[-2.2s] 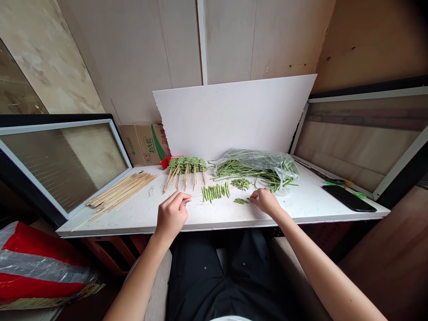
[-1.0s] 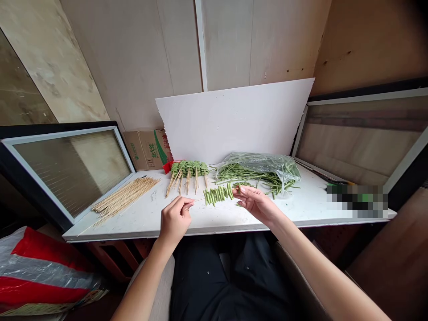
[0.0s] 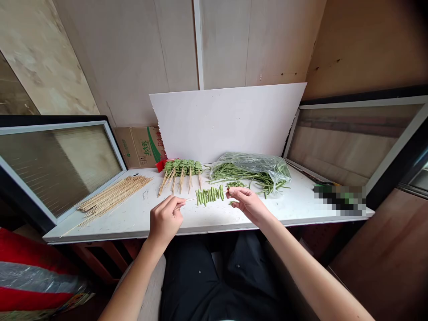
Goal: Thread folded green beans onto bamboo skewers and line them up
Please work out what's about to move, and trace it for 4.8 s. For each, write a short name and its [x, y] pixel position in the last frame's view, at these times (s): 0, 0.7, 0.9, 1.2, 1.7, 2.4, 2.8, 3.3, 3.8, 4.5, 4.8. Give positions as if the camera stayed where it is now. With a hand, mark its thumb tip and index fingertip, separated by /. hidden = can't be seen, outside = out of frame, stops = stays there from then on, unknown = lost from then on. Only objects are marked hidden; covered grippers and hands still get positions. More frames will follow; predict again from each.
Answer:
short green bean piece: hidden hidden hidden hidden hidden [242, 201] [236, 191] [231, 191] stops
right hand: [232, 190]/[229, 193] [230, 190]/[231, 195] [230, 191]/[231, 195] [230, 192]/[230, 197] [235, 186]/[228, 189] [242, 199]/[243, 201] [236, 190]/[234, 190] [234, 191]/[232, 193] stops

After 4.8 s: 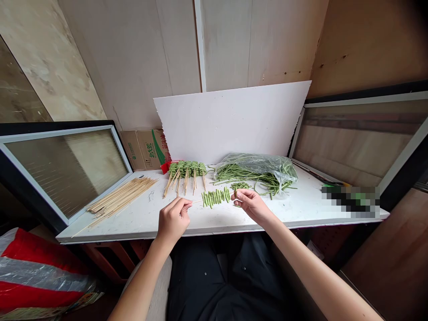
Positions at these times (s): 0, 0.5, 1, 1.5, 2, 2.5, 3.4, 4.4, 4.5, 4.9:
short green bean piece: [235, 193] [234, 196] [232, 195] [231, 196] [230, 196] [227, 191] hidden hidden hidden hidden
short green bean piece: hidden hidden hidden hidden hidden hidden [243, 191] [232, 191] stops

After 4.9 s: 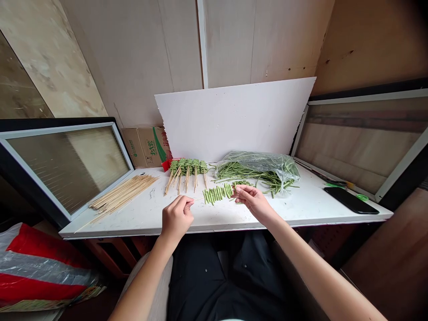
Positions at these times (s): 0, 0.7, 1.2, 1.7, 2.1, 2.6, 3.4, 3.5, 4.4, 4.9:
bamboo skewer loaded with green beans: [215, 193] [215, 194] [215, 195] [215, 196] [215, 197] [216, 196] [206, 190] [203, 189] [193, 187] [185, 191]
short green bean piece: [235, 189] [235, 189] [236, 191] [234, 192] [233, 194] [233, 193] [223, 185] [219, 182] hidden hidden
left hand: [187, 201]/[192, 205] [187, 201]/[192, 205] [186, 202]/[192, 207] [185, 203]/[191, 207] [183, 206]/[192, 208] [185, 203]/[191, 207] [182, 199]/[188, 201] [181, 199]/[187, 200] [201, 207]/[199, 202] [203, 205]/[200, 202]
right hand: [238, 189]/[235, 189] [237, 189]/[234, 189] [237, 191]/[235, 192] [235, 190]/[234, 192] [235, 191]/[236, 197] [235, 192]/[233, 194] [244, 197]/[243, 196] [245, 196]/[244, 195] [211, 218]/[215, 228] [203, 222]/[207, 230]

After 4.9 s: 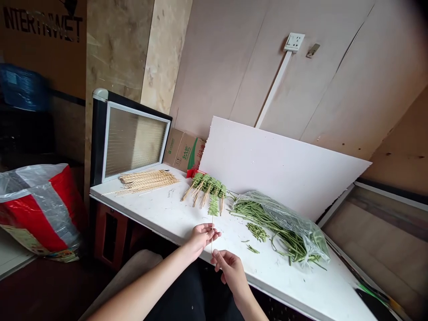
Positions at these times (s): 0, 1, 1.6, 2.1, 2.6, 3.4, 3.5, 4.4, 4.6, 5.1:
bamboo skewer loaded with green beans: [213, 210] [229, 192] [223, 193] stops
left hand: [217, 231]/[214, 226] [209, 230]/[212, 229] [210, 231]/[213, 231] [210, 232]/[214, 232] [209, 232]/[214, 233] [203, 220]/[206, 218] [190, 210]/[193, 208] [146, 199]/[148, 197] [142, 201]/[145, 195] [143, 199]/[150, 194]
right hand: [215, 249]/[212, 259] [225, 206]/[227, 212] [223, 203]/[224, 205] [225, 201]/[225, 205] [222, 203]/[225, 203] [228, 222]/[229, 216] [239, 234]/[240, 226] [286, 260]/[284, 256] [279, 258]/[276, 254] [255, 249]/[255, 249]

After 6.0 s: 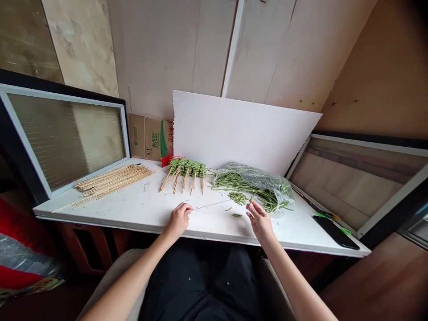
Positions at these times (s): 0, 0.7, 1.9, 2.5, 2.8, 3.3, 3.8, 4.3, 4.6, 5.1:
thin bamboo skewer: [207, 206] [208, 210] [212, 211] [212, 211] [212, 212] [212, 213] [212, 214] [213, 214] [222, 217] [223, 216]
short green bean piece: [251, 201] [243, 208] [242, 210] [242, 209] [243, 209] [242, 209] [242, 209] [234, 210] stops
left hand: [186, 210]/[192, 211] [188, 211]/[194, 213] [185, 214]/[193, 215] [187, 214]/[194, 215] [187, 215]/[195, 216] [188, 216]/[196, 218] [188, 216]/[196, 218] [191, 215]/[197, 219] [196, 218]/[203, 222] [197, 220]/[204, 224]
right hand: [250, 205]/[250, 201] [245, 210]/[243, 207] [245, 210]/[243, 212] [245, 209]/[242, 211] [244, 209]/[242, 211] [244, 209]/[242, 213] [244, 209]/[241, 211] [235, 212]/[232, 216] [232, 214]/[229, 220] [231, 214]/[229, 219]

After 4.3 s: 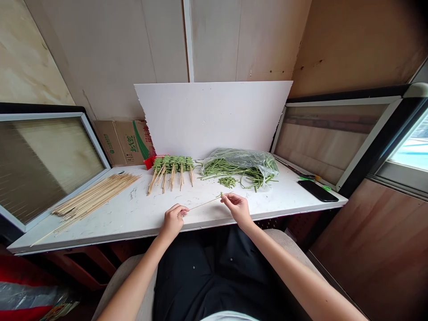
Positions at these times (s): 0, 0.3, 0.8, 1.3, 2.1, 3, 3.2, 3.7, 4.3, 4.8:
thin bamboo skewer: [204, 203] [212, 204] [213, 203] [207, 201] [202, 199] [207, 202] stops
short green bean piece: [221, 195] [219, 196] [219, 196] [215, 197] [208, 195] [211, 199] stops
left hand: [182, 210]/[189, 213] [188, 211]/[195, 214] [189, 213]/[197, 216] [194, 210]/[196, 214] [191, 207]/[192, 211] [192, 209]/[192, 213] stops
right hand: [222, 197]/[221, 202] [219, 200]/[219, 205] [219, 200]/[218, 205] [223, 197]/[221, 195] [231, 191]/[230, 191] [234, 190]/[230, 189] [233, 191]/[230, 189] [233, 190]/[230, 190] [233, 192]/[231, 192] [233, 191]/[232, 193]

